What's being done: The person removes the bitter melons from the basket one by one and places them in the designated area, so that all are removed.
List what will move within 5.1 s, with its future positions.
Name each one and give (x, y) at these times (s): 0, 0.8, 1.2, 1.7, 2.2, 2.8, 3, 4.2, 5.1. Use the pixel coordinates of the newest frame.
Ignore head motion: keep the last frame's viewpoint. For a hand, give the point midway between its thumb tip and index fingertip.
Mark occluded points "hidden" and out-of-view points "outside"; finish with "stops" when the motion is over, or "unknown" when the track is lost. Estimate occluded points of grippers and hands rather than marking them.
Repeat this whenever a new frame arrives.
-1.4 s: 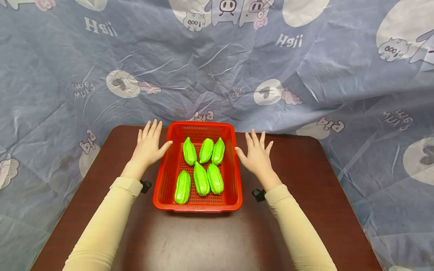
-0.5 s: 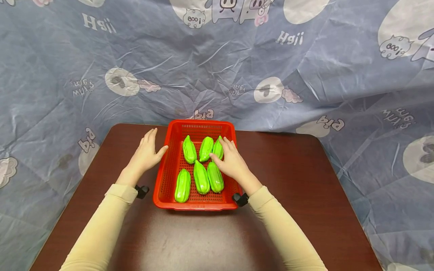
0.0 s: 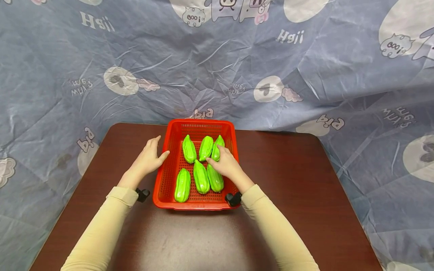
green bitter melon: (216, 178) (216, 178) (215, 177) (216, 177) (217, 170) (236, 146) (246, 144) (252, 162) (251, 163)
right hand: (217, 151) (217, 165) (218, 171) (219, 173) (221, 165) (243, 140) (253, 139) (259, 157) (258, 158)

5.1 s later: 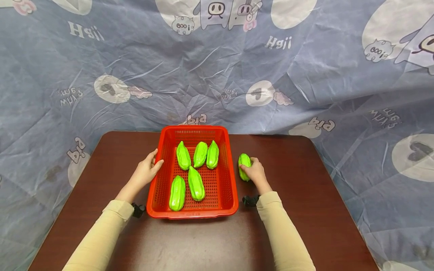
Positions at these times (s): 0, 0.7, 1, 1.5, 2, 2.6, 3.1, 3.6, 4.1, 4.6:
green bitter melon: (197, 184) (197, 184) (197, 184) (197, 184) (197, 184) (197, 184) (196, 184) (197, 185) (195, 178) (198, 161)
right hand: (252, 162) (244, 143) (228, 141) (206, 151) (199, 163) (198, 173) (198, 177) (198, 179) (198, 172) (202, 155)

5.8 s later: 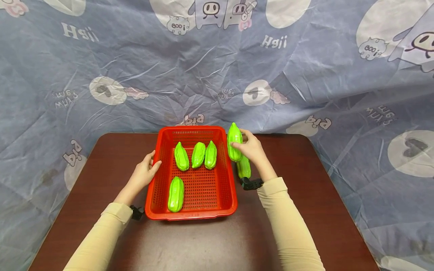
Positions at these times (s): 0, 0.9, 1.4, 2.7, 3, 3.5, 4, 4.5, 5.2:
green bitter melon: (235, 142) (257, 153) (258, 161) (255, 166) stops
right hand: (240, 136) (264, 148) (265, 157) (263, 161) (264, 157) (255, 142) (235, 135) (218, 139) (210, 147)

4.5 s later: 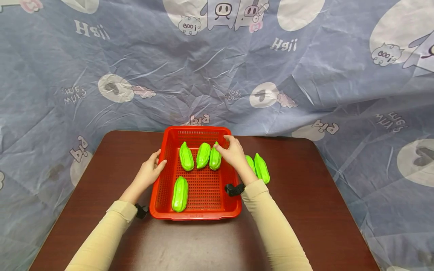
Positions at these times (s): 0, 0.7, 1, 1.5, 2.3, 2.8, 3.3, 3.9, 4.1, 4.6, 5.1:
green bitter melon: (216, 157) (216, 157) (216, 157) (216, 155) (215, 155) (214, 154) (214, 148) (221, 140) (228, 138) (245, 137) (260, 140)
right hand: (224, 140) (216, 148) (216, 152) (217, 154) (217, 158) (218, 158) (217, 152) (226, 142) (233, 140) (252, 139) (268, 141)

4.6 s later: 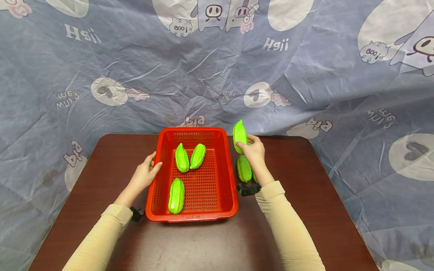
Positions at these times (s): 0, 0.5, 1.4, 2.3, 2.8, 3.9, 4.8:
green bitter melon: (239, 137) (254, 139) (271, 155) (269, 166) stops
right hand: (247, 139) (262, 141) (280, 156) (278, 168) (278, 169) (279, 167) (261, 141)

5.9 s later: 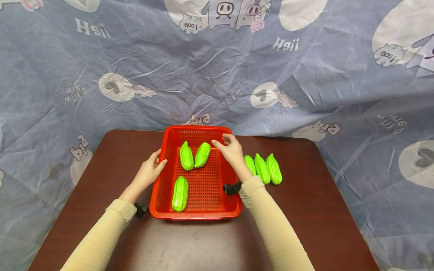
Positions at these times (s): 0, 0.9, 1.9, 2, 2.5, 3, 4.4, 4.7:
green bitter melon: (203, 155) (203, 155) (202, 155) (203, 154) (203, 154) (205, 151) (245, 144) (255, 154)
right hand: (223, 138) (209, 150) (207, 157) (206, 157) (208, 158) (210, 156) (252, 150) (262, 160)

